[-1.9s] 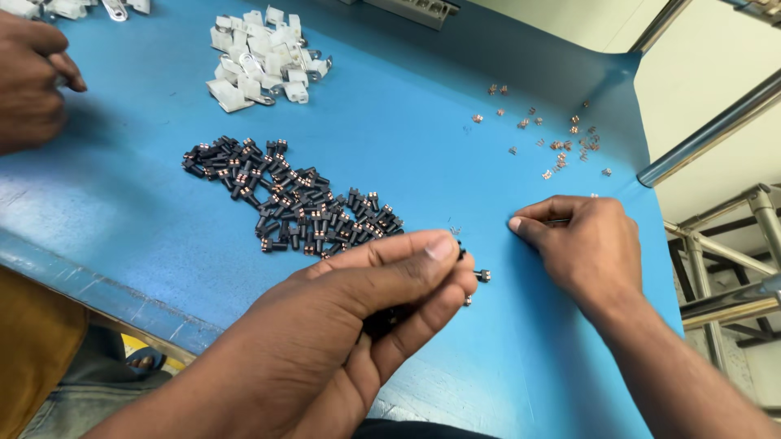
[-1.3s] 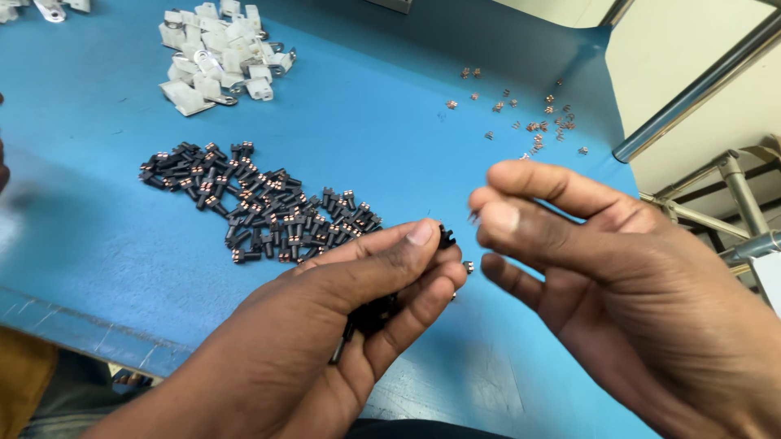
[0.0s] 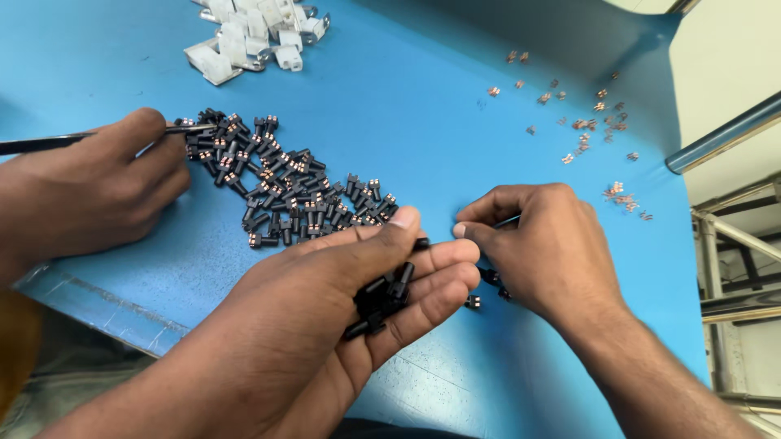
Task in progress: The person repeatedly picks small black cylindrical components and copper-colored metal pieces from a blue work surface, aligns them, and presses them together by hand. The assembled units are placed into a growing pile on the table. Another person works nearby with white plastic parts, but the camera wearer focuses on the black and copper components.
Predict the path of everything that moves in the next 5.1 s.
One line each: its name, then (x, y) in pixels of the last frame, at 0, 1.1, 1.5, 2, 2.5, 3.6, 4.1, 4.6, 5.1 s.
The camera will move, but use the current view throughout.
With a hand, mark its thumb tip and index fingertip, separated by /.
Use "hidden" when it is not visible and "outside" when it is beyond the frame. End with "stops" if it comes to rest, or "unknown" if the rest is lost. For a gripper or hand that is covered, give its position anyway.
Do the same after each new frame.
handful of black cylindrical parts: (381, 300) (387, 344) (398, 302) (416, 234) (419, 265) (379, 289) (405, 294) (389, 338) (390, 342)
black cylindrical part: (491, 277) hidden hidden (514, 286) stops
black cylindrical part: (420, 244) (456, 267) (458, 229) (460, 174) (467, 192) (450, 266) stops
small copper clip: hidden (479, 261) (473, 224) (464, 177) hidden hidden hidden hidden hidden
left hand: (389, 223)/(422, 242) (422, 235)/(441, 290) (432, 202)/(453, 255) (440, 151)/(453, 200) (451, 165)/(459, 220) (385, 185)/(416, 219) (433, 193)/(450, 240) (444, 247)/(456, 278) (443, 251)/(449, 281)
right hand: (464, 229)/(471, 227) (523, 287)/(491, 252) (505, 237)/(467, 214) (485, 179)/(471, 163) (487, 199)/(487, 166) (527, 125)/(526, 123) (595, 158)/(581, 144) (539, 188)/(561, 156) (553, 205)/(570, 209)

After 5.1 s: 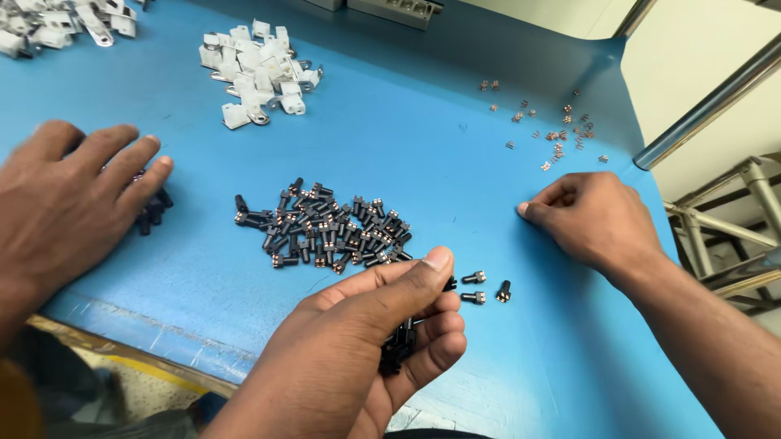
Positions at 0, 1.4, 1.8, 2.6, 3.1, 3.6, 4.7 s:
handful of black cylindrical parts: (398, 344) (389, 355) (347, 305) (376, 248) (370, 293) (400, 299) (431, 274)
black cylindrical part: (450, 284) hidden (401, 225) (428, 155) (426, 210) (434, 231) hidden
small copper clip: hidden hidden hidden (435, 155) (428, 204) (438, 226) hidden
small copper clip: hidden hidden hidden (508, 127) hidden hidden (505, 188)
left hand: (435, 259)/(444, 286) (431, 270)/(441, 286) (373, 225)/(400, 232) (389, 152)/(434, 169) (386, 196)/(424, 217) (426, 220)/(446, 243) (463, 177)/(485, 200)
right hand: (531, 215)/(547, 217) (533, 257)/(536, 245) (529, 187)/(512, 204) (530, 99)/(501, 140) (442, 177)/(413, 226) (448, 232)/(434, 225) (533, 180)/(497, 197)

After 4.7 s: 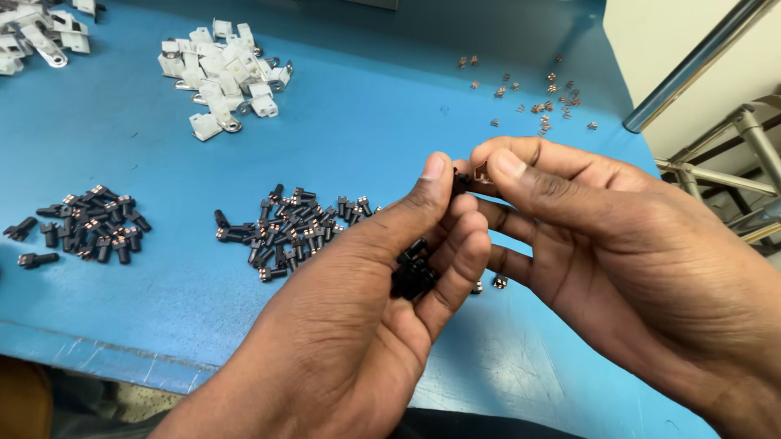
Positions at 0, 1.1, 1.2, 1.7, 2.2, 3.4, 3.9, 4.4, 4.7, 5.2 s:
handful of black cylindrical parts: (412, 273) (389, 281) (382, 293) (359, 278) (405, 278) (412, 297) (412, 299) (368, 294) (380, 267) (391, 291)
black cylindrical part: (460, 182) (465, 230) stops
black cylindrical part: hidden hidden hidden hidden (454, 207) (506, 248) (478, 264) stops
black cylindrical part: hidden hidden hidden hidden hidden hidden hidden hidden (435, 188) (470, 216)
small copper clip: hidden hidden hidden hidden (496, 182) hidden (477, 257) stops
small copper clip: hidden hidden hidden hidden hidden hidden hidden hidden (512, 132) (475, 209)
left hand: (435, 168)/(463, 189) (370, 220)/(399, 237) (362, 214)/(394, 246) (357, 221)/(374, 226) (429, 193)/(470, 195) (408, 238)/(439, 244) (435, 220)/(454, 240) (389, 218)/(399, 228) (404, 192)/(425, 199) (427, 216)/(452, 220)
right hand: (509, 164)/(473, 186) (512, 199)/(512, 207) (518, 198)/(519, 205) (493, 122)/(498, 115) (528, 169)/(489, 195) (512, 240)/(512, 239) (538, 244)/(524, 238) (530, 143)/(539, 142) (526, 122)/(518, 132) (502, 189)/(473, 189)

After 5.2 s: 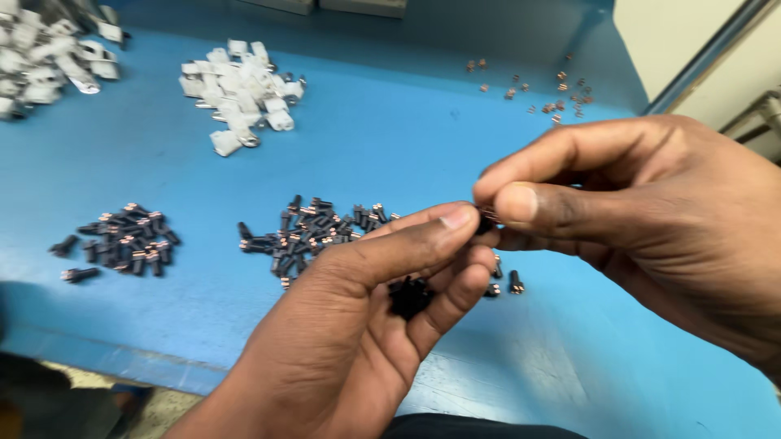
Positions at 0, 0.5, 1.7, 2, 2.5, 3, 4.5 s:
handful of black cylindrical parts: (410, 296) (393, 302) hidden hidden (452, 264) hidden (386, 284)
black cylindrical part: (484, 221) (454, 234) (484, 240) stops
black cylindrical part: hidden hidden hidden (437, 249) (499, 200) hidden (480, 242)
small copper clip: hidden hidden (526, 157) (521, 168) (509, 200) hidden hidden
left hand: (442, 222)/(466, 225) (427, 227)/(443, 231) (416, 201)/(433, 234) (412, 236)/(431, 240) (466, 185)/(489, 216) (578, 236)/(582, 278) (392, 223)/(409, 249)
right hand: (515, 193)/(487, 194) (485, 227)/(472, 207) (551, 151)/(539, 156) (511, 195)/(493, 195) (544, 186)/(516, 200) (639, 242)/(611, 266) (579, 188)/(573, 181)

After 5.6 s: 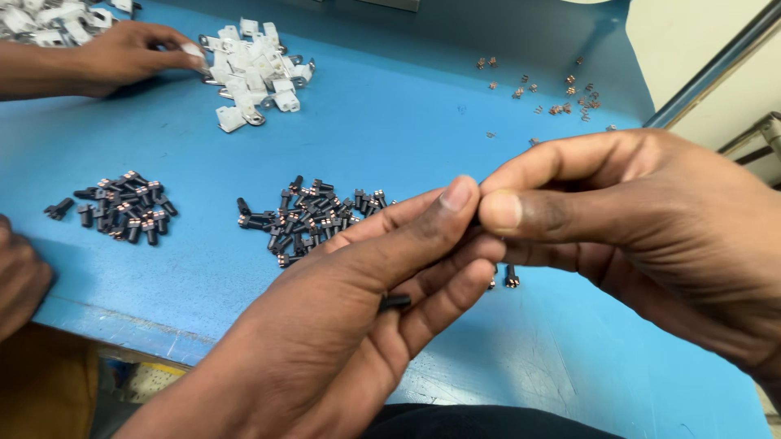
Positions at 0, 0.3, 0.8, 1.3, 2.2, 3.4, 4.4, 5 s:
pile of black and copper assembled parts: (311, 217) (311, 217) (311, 217) (311, 217) (311, 217) (311, 217) (311, 217) (299, 234)
black cylindrical part: (476, 219) (464, 241) (500, 217) (500, 217) (500, 217) (500, 217) hidden hidden
black cylindrical part: (394, 301) (405, 326) hidden hidden (419, 205) hidden hidden hidden
left hand: (437, 203)/(466, 219) (442, 226)/(460, 245) (385, 294)/(368, 273) (426, 225)/(426, 236) (386, 159)/(409, 194) (455, 272)/(481, 282) (350, 265)/(360, 272) (405, 301)/(319, 191)
right hand: (489, 192)/(467, 201) (490, 246)/(479, 226) (500, 128)/(511, 129) (510, 148)/(510, 150) (466, 182)/(428, 182) (534, 230)/(528, 227) (440, 216)/(442, 198) (364, 169)/(370, 164)

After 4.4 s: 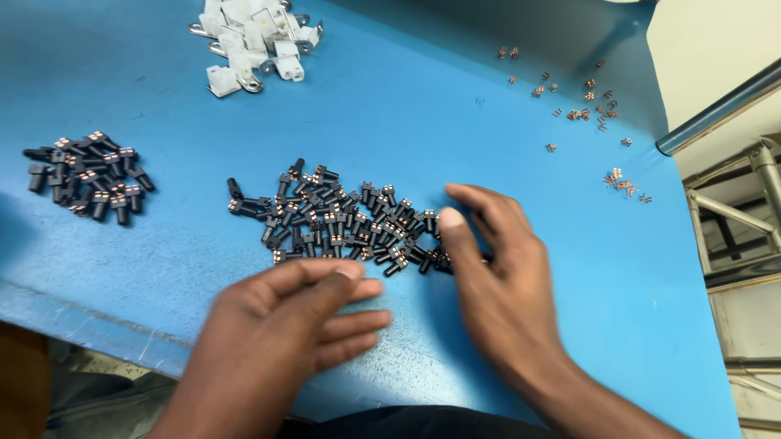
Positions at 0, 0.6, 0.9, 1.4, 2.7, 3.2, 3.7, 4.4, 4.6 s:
pile of black and copper assembled parts: (336, 222) (312, 227) (289, 222) (231, 190) (252, 208) stops
left hand: (351, 267)/(358, 270) (409, 312)/(329, 186) (366, 275)/(297, 177) (303, 224)/(243, 143) outside/(24, 144) unknown
right hand: (454, 223)/(455, 201) (378, 164)/(381, 155) (318, 127)/(324, 135) (271, 85)/(269, 90) (512, 209)/(500, 201) (510, 219)/(499, 210) (507, 214)/(496, 209) (512, 214)/(499, 207) (514, 228)/(487, 224)

